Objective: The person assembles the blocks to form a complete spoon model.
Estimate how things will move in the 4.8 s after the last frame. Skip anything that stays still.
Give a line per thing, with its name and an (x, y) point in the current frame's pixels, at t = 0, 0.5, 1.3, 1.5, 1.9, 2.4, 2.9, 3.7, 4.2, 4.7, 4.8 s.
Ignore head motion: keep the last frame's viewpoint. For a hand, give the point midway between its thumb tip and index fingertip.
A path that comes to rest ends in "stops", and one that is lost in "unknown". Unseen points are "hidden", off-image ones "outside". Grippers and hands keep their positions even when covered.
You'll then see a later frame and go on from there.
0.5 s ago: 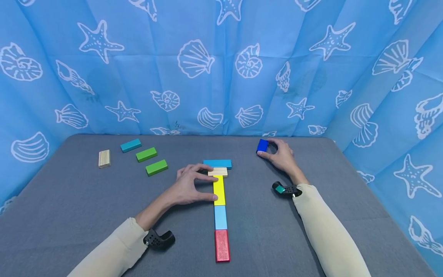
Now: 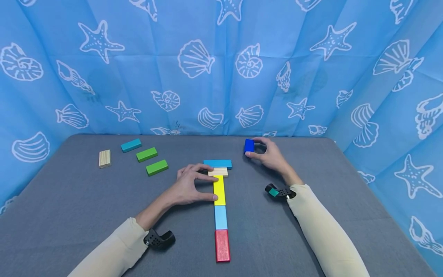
dark blue block: (249, 146) (237, 150) (230, 152) stops
right hand: (254, 147) (242, 150) (235, 151) (235, 152) (236, 151) (236, 152) (235, 152) (234, 151) (233, 154) (233, 158) (233, 158)

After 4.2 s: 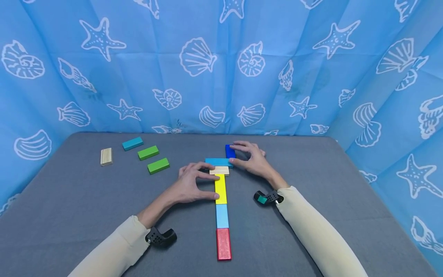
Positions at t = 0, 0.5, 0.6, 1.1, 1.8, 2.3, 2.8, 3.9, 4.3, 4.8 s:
left hand: (223, 187) (223, 187) (223, 187) (223, 187) (211, 170) (177, 147) (139, 138) (114, 150) stops

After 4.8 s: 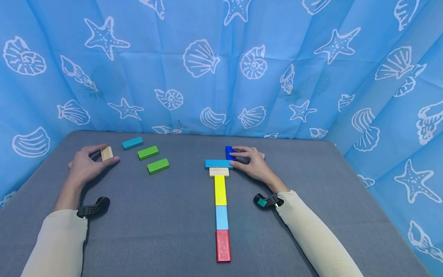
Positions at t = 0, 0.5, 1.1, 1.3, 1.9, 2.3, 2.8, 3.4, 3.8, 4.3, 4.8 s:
natural wood block: (107, 154) (107, 154) (108, 153) (108, 153) (107, 154) (107, 151) (117, 141) (147, 140) (166, 145) (189, 150) (202, 148)
left hand: (114, 150) (113, 151) (112, 152) (112, 152) (112, 152) (111, 150) (123, 140) (155, 140) (174, 145) (196, 149) (209, 148)

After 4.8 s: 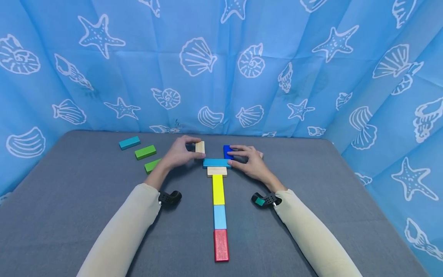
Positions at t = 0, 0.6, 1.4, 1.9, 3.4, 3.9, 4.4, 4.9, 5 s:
left hand: (207, 148) (209, 150) (209, 150) (208, 150) (187, 152) (170, 158) (165, 163) stops

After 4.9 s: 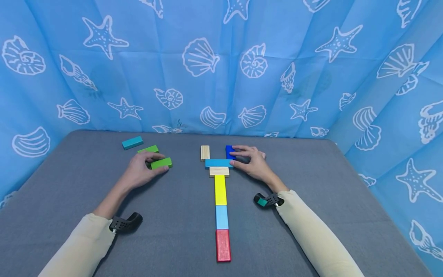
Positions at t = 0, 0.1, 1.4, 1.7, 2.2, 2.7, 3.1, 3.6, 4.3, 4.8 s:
green block: (161, 163) (161, 163) (170, 163) (174, 163) (187, 160) (208, 155) (216, 155) stops
left hand: (169, 163) (168, 163) (169, 164) (174, 163) (188, 161) (207, 155) (217, 153) stops

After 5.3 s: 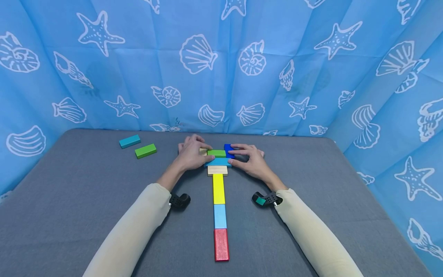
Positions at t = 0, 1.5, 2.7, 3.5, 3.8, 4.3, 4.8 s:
left hand: (217, 153) (167, 142) (150, 148) stops

